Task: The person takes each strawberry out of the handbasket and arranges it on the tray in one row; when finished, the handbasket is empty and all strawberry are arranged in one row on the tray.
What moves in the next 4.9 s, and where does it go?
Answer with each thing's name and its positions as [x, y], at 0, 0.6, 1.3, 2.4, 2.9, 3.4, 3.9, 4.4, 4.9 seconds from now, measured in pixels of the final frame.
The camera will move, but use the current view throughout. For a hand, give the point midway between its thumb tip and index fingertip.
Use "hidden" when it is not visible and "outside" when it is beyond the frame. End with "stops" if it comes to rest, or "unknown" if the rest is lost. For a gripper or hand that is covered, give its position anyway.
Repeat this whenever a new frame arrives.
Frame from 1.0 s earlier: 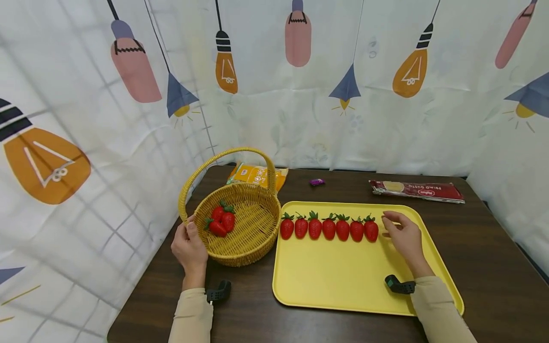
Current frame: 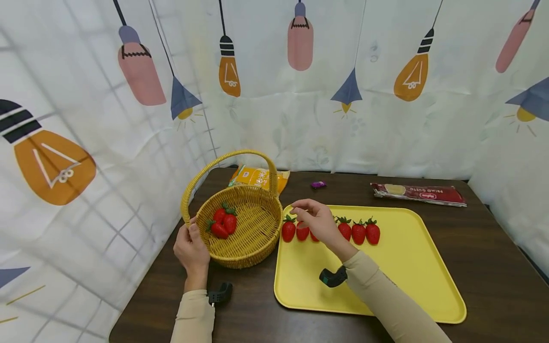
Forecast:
red strawberry with green leaves: [220, 231] [220, 231] [220, 231] [212, 240] [213, 246] [216, 248] [220, 245] [239, 234] [254, 228]
right hand: [286, 210] [236, 222] [210, 223] [200, 245] [200, 249] [202, 252] [204, 250] [222, 234] [240, 225]

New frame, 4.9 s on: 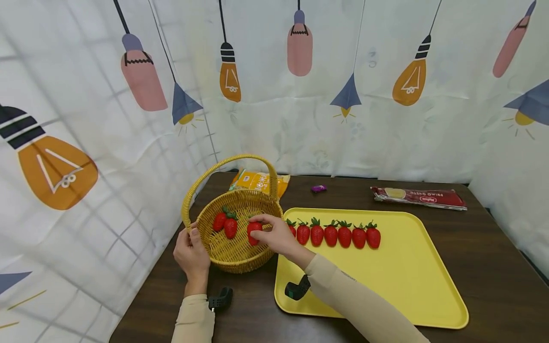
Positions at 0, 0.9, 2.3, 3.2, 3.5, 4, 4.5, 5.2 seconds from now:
red strawberry with green leaves: [254, 232] [311, 230] [390, 230] [394, 237] [392, 237] [390, 236] stops
right hand: [240, 228] [300, 227] [386, 226] [391, 233] [389, 233] [388, 232] [385, 233] [399, 225]

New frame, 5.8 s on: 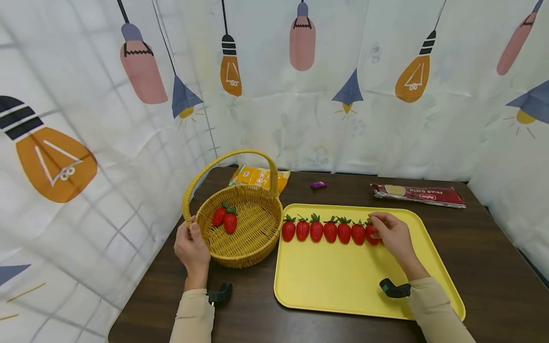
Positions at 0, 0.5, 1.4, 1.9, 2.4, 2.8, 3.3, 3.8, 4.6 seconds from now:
red strawberry with green leaves: [230, 222] [230, 222] [230, 222] [230, 222] [230, 222] [230, 223] [227, 230] [225, 239] [221, 249]
right hand: [366, 218] [303, 211] [239, 218] [224, 218] [222, 215] [218, 221] [213, 232] [211, 244] [208, 256]

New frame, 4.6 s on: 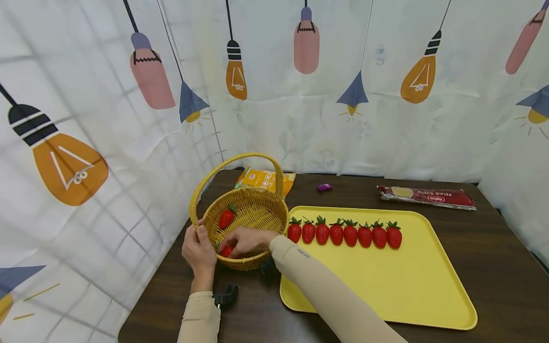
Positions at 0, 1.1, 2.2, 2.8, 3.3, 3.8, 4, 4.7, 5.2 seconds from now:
red strawberry with green leaves: [227, 251] [295, 219] [409, 223] [413, 231] [409, 237] stops
right hand: [214, 258] [285, 218] [405, 218] [409, 228] [406, 234] [407, 234] [411, 231] [383, 213] [293, 214]

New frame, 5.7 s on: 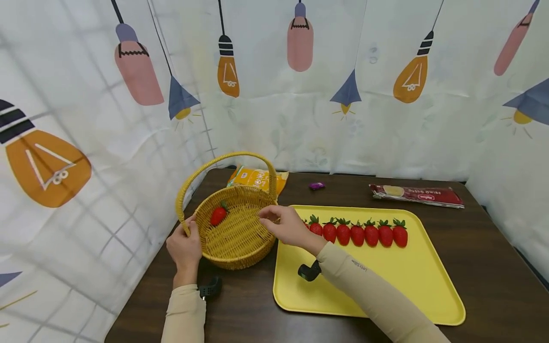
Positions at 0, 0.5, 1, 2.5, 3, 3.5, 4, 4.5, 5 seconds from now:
red strawberry with green leaves: [219, 215] [219, 215] [219, 215] [219, 216] [213, 226] [212, 244] [215, 252] [219, 248] [225, 232]
right hand: [249, 220] [228, 216] [224, 203] [213, 211] [204, 223] [199, 239] [201, 257] [203, 249] [209, 235]

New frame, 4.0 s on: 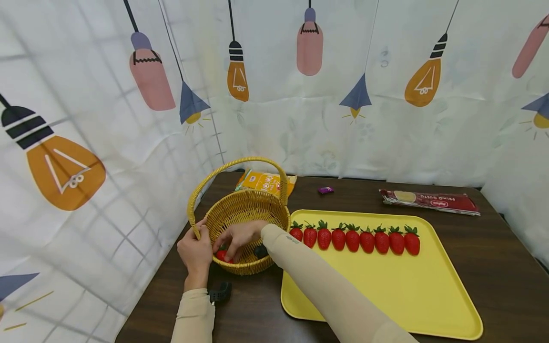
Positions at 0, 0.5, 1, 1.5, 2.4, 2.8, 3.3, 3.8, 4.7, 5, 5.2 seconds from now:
red strawberry with green leaves: [223, 255] [227, 251] [233, 236] [259, 229] [323, 227] [365, 230] [399, 231] [426, 235] [428, 242] stops
right hand: [210, 260] [211, 252] [217, 239] [244, 230] [314, 227] [357, 230] [395, 229] [423, 231] [426, 239] [429, 236] [432, 237]

